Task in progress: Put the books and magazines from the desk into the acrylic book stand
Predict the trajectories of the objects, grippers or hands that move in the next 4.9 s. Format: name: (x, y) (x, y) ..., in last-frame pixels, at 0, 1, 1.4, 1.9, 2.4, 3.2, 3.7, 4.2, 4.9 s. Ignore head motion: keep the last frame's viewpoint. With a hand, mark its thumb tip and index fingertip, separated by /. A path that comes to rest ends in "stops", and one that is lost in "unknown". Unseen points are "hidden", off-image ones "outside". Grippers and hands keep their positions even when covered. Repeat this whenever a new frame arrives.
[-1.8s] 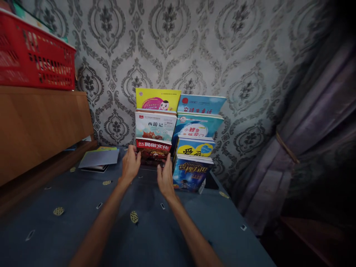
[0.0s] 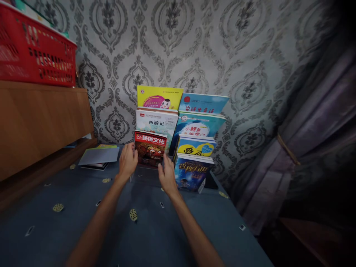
grey notebook: (100, 156) (100, 156) (100, 156) (100, 156) (97, 156) (96, 160) (92, 185) (138, 229) (149, 237)
left hand: (135, 150)/(137, 146) (135, 147)/(137, 146) (135, 145)/(137, 146) (141, 148)/(137, 141) (109, 163)/(108, 156) (101, 171)/(106, 163) (98, 194)/(104, 190) (153, 266)/(159, 253) (132, 216)/(135, 209)
right hand: (160, 164)/(162, 151) (160, 162)/(163, 149) (162, 161)/(163, 150) (165, 159)/(165, 147) (181, 157)/(180, 142) (184, 160)/(175, 153) (156, 174)/(141, 169) (131, 224)/(125, 215) (161, 226)/(154, 211)

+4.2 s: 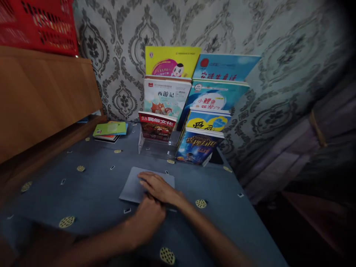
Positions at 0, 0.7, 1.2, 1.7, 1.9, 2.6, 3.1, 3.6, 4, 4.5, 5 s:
grey notebook: (147, 187) (156, 193) (153, 192) (157, 193) (159, 195) (158, 194) (155, 193) (140, 190) stops
left hand: (159, 213)/(164, 206) (141, 179)/(144, 175) (140, 177)/(142, 172) (140, 177)/(142, 172) (148, 183)/(150, 177) (139, 197)/(144, 189) (132, 187)/(143, 184) (161, 186)/(157, 180) (163, 186)/(159, 183) stops
right hand: (141, 183)/(136, 177) (167, 187)/(161, 177) (156, 208)/(152, 191) (171, 210)/(171, 188) (172, 205)/(173, 185) (173, 205)/(173, 185) (175, 214)/(174, 202) (149, 225)/(142, 219) (177, 176)/(172, 170) (175, 177)/(170, 171) (175, 178)/(170, 172)

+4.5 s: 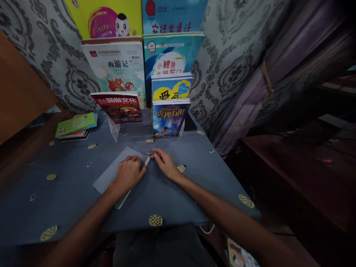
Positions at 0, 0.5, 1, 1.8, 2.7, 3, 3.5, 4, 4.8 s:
grey notebook: (121, 177) (120, 176) (123, 177) (122, 168) (121, 168) (122, 172) (123, 171) (123, 172) (134, 156)
left hand: (143, 164)/(140, 166) (143, 164)/(141, 166) (113, 175)/(122, 166) (128, 189)/(131, 182) (121, 189)/(133, 184) (104, 176)/(121, 166) (109, 171)/(128, 168) (96, 173)/(115, 164) (109, 151)/(112, 160)
right hand: (154, 154)/(149, 150) (153, 155)/(147, 151) (148, 167)/(144, 166) (136, 155)/(131, 151) (145, 185)/(136, 183) (144, 188)/(137, 185) (136, 181)/(132, 169) (135, 182)/(132, 170) (142, 160)/(140, 162)

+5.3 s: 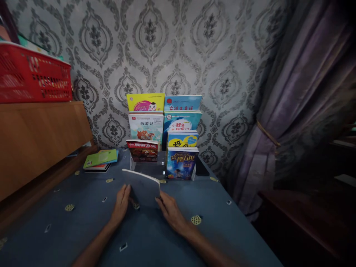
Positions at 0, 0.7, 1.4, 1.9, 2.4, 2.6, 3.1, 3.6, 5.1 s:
grey notebook: (144, 189) (143, 170) (143, 139) (144, 145) (145, 149) stops
left hand: (131, 185)/(131, 193) (134, 169)/(131, 173) (133, 142)/(130, 146) (133, 147)/(132, 151) (135, 149)/(133, 144) (134, 148)/(133, 147) (133, 147)/(133, 149) (133, 147)/(132, 149) (135, 150)/(134, 148)
right hand: (156, 199)/(152, 198) (153, 175)/(151, 176) (154, 146)/(153, 146) (156, 149)/(153, 150) (157, 153)/(156, 145) (157, 154)/(156, 144) (157, 154)/(156, 143) (156, 154)/(156, 146) (156, 156)/(157, 147)

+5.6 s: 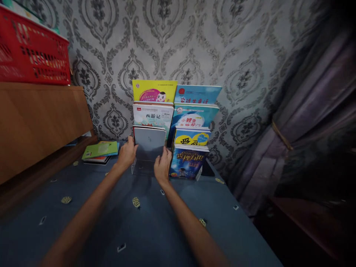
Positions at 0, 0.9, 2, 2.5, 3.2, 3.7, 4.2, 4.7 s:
lime green book: (100, 150) (98, 150) (100, 155) (96, 177) (116, 204) (152, 221) (202, 234) (201, 230)
left hand: (136, 145)/(134, 142) (115, 160)/(114, 156) (103, 164)/(107, 160) (93, 187)/(103, 181) (110, 224)/(124, 208) (151, 242)/(160, 227) (210, 266)/(214, 245) (165, 213)/(169, 205)
right hand: (160, 157)/(162, 145) (145, 199)/(137, 188) (141, 201)/(136, 199) (141, 200)/(136, 198) (148, 192)/(141, 188) (175, 200)/(168, 195) (202, 202)/(194, 198) (199, 207)/(191, 204)

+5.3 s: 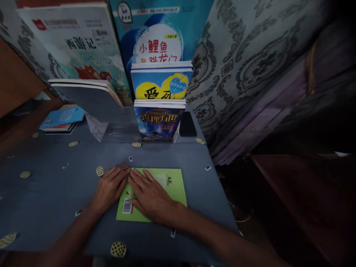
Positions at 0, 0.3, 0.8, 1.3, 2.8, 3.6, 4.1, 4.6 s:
lime green book: (152, 194) (152, 194) (152, 192) (152, 196) (139, 195) (140, 194) (131, 187) (129, 187)
left hand: (127, 176)/(132, 171) (128, 176)/(132, 171) (123, 175)/(131, 171) (121, 174)/(131, 171) (132, 173)/(137, 166) (155, 243)/(168, 230) (149, 209)/(142, 210) (159, 182)/(154, 178)
right hand: (128, 200)/(125, 178) (156, 188)/(156, 167) (170, 184)/(168, 167) (118, 236)/(107, 227) (143, 198)/(143, 194) (156, 170)/(153, 158) (166, 162)/(159, 156) (172, 154)/(165, 151)

